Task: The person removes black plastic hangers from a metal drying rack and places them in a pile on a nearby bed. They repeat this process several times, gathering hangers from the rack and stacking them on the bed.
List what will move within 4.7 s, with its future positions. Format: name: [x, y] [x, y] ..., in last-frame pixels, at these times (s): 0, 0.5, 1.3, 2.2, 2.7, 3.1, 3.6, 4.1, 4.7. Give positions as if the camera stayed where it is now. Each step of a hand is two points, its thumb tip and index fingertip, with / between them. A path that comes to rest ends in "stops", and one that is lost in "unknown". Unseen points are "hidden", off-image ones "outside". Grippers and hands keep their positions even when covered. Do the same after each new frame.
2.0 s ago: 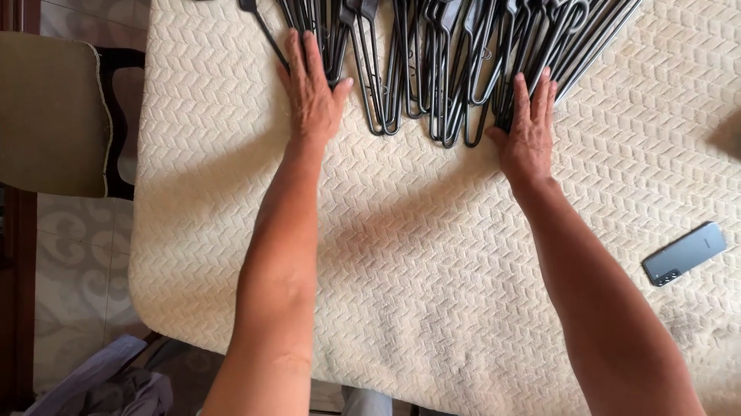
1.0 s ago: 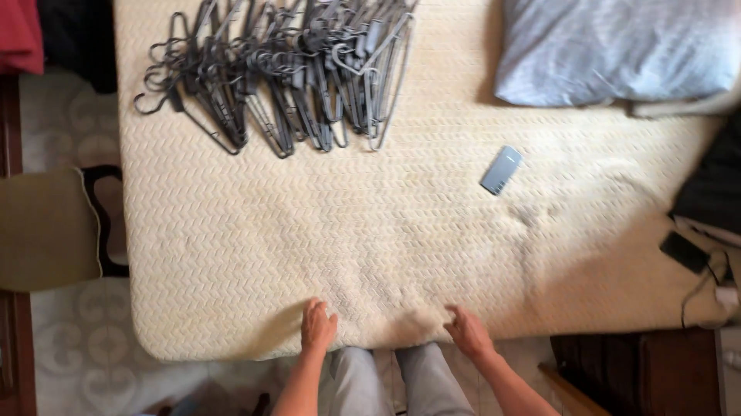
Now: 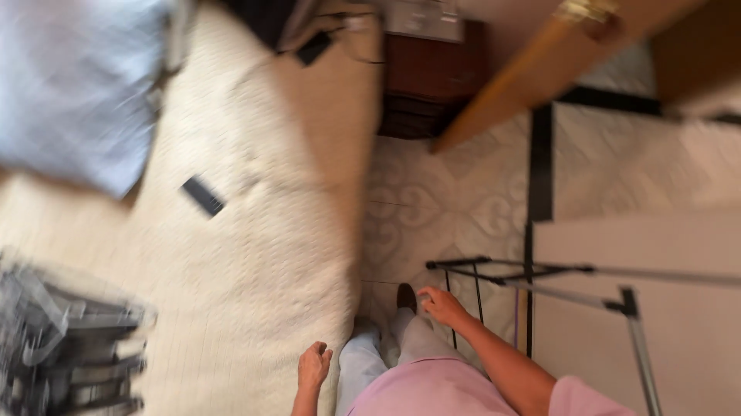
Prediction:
left hand: [330, 349]/[326, 347] [375, 330]/[374, 321] [438, 365]/[417, 364] outside outside outside outside outside outside
right hand: [426, 302]/[418, 296] [453, 319]/[449, 313] outside outside outside outside outside outside outside

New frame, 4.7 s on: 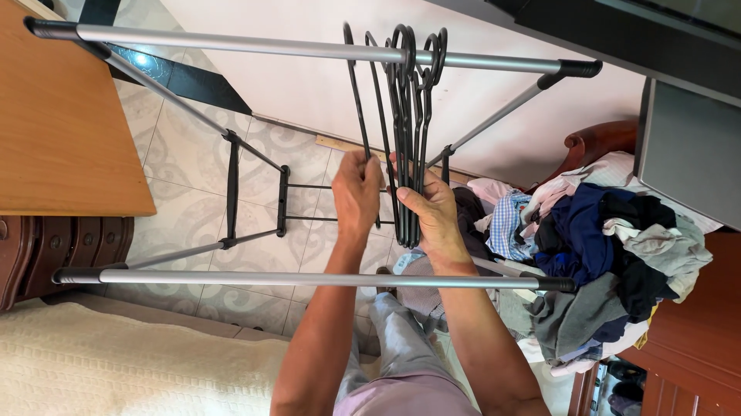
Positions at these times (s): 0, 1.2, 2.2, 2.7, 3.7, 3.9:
left hand: [371, 159]/[377, 164] [399, 171]/[394, 169] [385, 168]/[368, 154] [385, 175]/[368, 160] [363, 129]/[353, 140] [356, 130]/[348, 141]
right hand: [398, 187]/[400, 162] [405, 178]/[403, 155] [426, 178]/[415, 152] [436, 204]/[423, 178] stops

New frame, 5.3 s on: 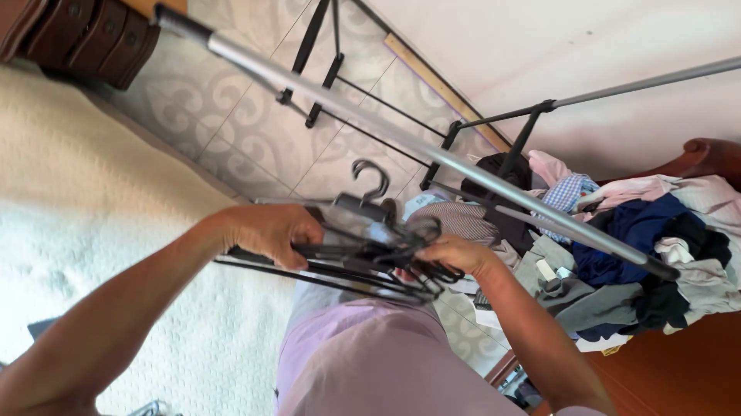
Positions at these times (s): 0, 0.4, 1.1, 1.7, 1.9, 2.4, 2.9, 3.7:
bunch of black plastic hangers: [353, 252] [341, 274] [334, 282] [325, 265] [289, 265] [153, 319] [170, 307] [186, 381]
left hand: [301, 267]/[310, 262] [311, 271]/[305, 249] [326, 276]/[316, 255] [320, 259]/[307, 243] [288, 254]/[267, 237] [131, 328]/[133, 319] [125, 319]/[152, 328] [172, 403]/[186, 394]
right hand: [412, 260]/[401, 258] [391, 292]/[379, 301] [362, 310]/[358, 299] [286, 255]/[307, 237] [245, 237]/[268, 238] [117, 310]/[139, 287] [188, 295]/[166, 276] [219, 345]/[207, 355]

